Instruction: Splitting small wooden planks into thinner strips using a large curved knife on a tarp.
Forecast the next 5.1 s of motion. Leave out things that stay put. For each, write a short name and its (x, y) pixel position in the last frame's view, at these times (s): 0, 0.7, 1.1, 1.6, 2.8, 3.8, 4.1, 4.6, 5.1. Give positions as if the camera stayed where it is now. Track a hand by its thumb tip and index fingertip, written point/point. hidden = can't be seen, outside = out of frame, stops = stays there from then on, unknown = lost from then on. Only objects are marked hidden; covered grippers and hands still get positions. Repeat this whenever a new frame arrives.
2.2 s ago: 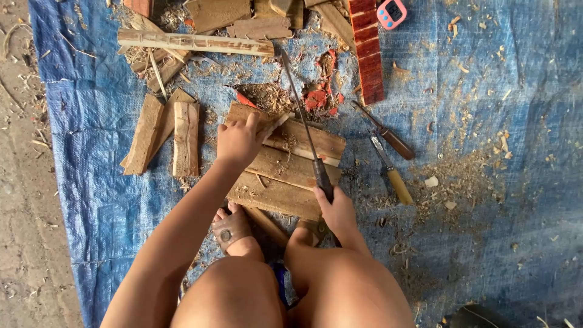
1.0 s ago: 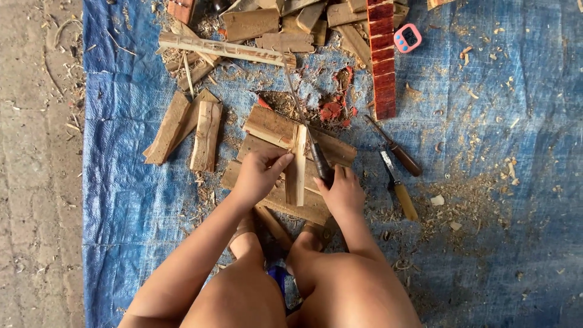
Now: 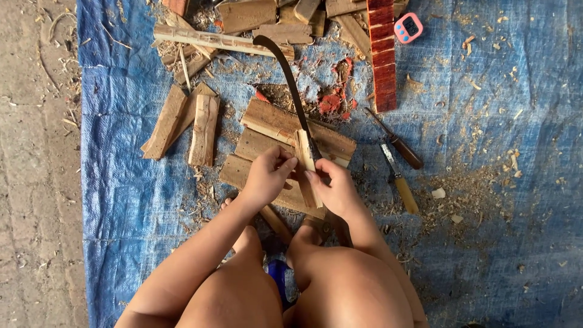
large curved knife: (304, 126) (304, 126) (304, 126) (304, 126) (304, 126) (316, 131) (317, 128) (339, 127) (321, 134)
small split wooden plank: (308, 169) (308, 166) (305, 165) (358, 145) (329, 161) (276, 148) (274, 144) (286, 135) (289, 135)
left hand: (294, 158)/(294, 162) (293, 154)/(293, 159) (289, 155)/(288, 159) (194, 149)/(195, 148) (264, 131)/(264, 130) (271, 158)/(268, 155) (267, 155)/(265, 151) (276, 149)/(272, 145) (280, 149)/(274, 146)
right hand: (305, 174)/(309, 174) (308, 169)/(313, 172) (303, 171)/(310, 173) (358, 157)/(360, 157) (328, 163)/(332, 167) (312, 167)/(330, 159) (317, 168)/(328, 165) (329, 167)/(336, 167) (315, 176)/(324, 176)

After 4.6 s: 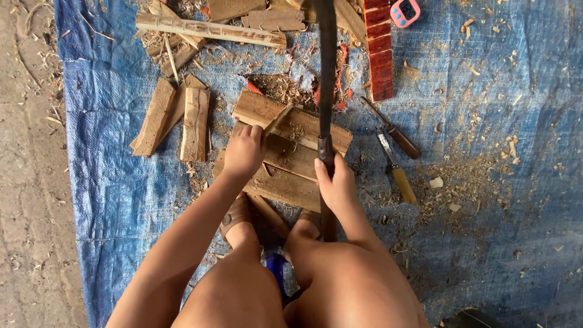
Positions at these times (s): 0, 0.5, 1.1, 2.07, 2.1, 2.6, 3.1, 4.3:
large curved knife: (325, 123) (307, 130) (293, 135) (298, 144) (297, 142) (307, 131) (298, 141) (295, 140)
right hand: (318, 160)/(326, 158) (304, 169)/(313, 167) (303, 165)/(312, 176) (308, 171)/(310, 183) (307, 170)/(308, 183) (315, 161)/(309, 179) (309, 168)/(313, 179) (301, 171)/(317, 174)

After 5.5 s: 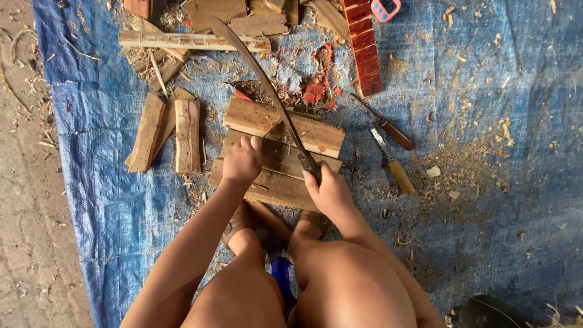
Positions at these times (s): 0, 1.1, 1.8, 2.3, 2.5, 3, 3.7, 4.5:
large curved knife: (296, 139) (303, 130) (293, 152) (292, 148) (290, 151) (292, 152) (299, 144) (296, 151)
right hand: (303, 174)/(314, 177) (311, 166)/(319, 167) (303, 171)/(301, 192) (304, 176)/(314, 187) (302, 178)/(313, 189) (302, 177)/(313, 187) stops

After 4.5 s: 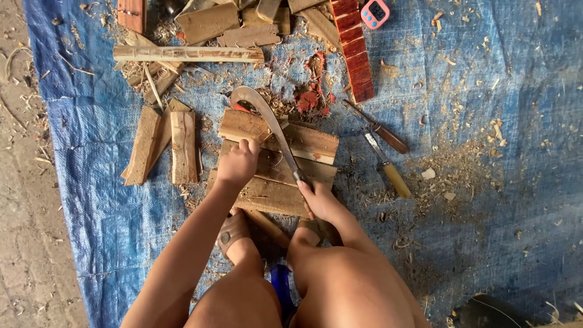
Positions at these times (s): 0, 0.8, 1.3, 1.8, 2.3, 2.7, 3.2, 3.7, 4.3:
left hand: (251, 153)/(248, 150) (252, 151)/(248, 150) (252, 150)/(249, 149) (251, 149)/(248, 147) (251, 147)/(247, 145) (253, 145)/(247, 144) (254, 144)/(248, 143) stops

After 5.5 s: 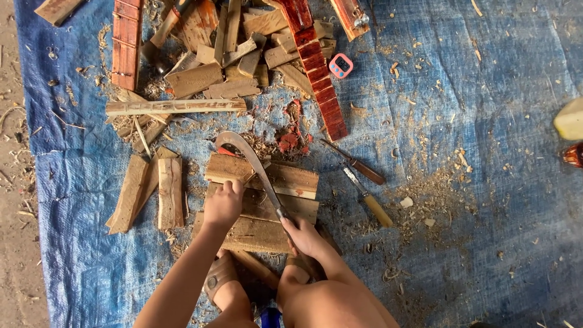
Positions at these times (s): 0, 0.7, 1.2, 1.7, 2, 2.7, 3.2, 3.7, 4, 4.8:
large curved knife: (272, 197) (273, 196) (273, 196) (274, 197) (273, 196) (273, 196) (274, 196) (275, 198) (275, 197) (284, 184)
right hand: (283, 219)/(285, 235) (283, 219)/(285, 235) (284, 219)/(284, 234) (283, 219)/(285, 234) (284, 219)/(286, 233) (284, 219)/(286, 233) (285, 218)/(286, 230) (285, 220)/(286, 233) (285, 219)/(286, 235) (292, 211)/(294, 218)

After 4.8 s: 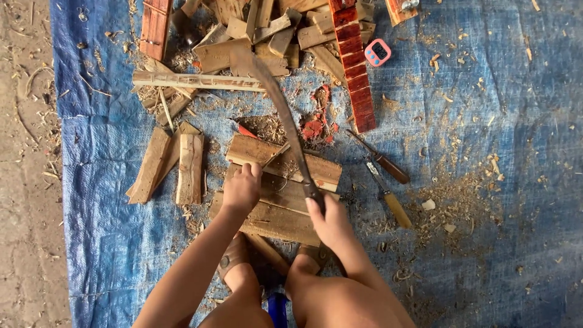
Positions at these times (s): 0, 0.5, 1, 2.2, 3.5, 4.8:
large curved knife: (302, 168) (295, 182) (293, 180) (293, 180) (297, 185) (300, 178)
right hand: (308, 197)/(309, 204) (301, 205)/(311, 215) (303, 200)/(301, 220) (303, 205)/(307, 221) (305, 209)/(321, 211) (309, 204)/(313, 215)

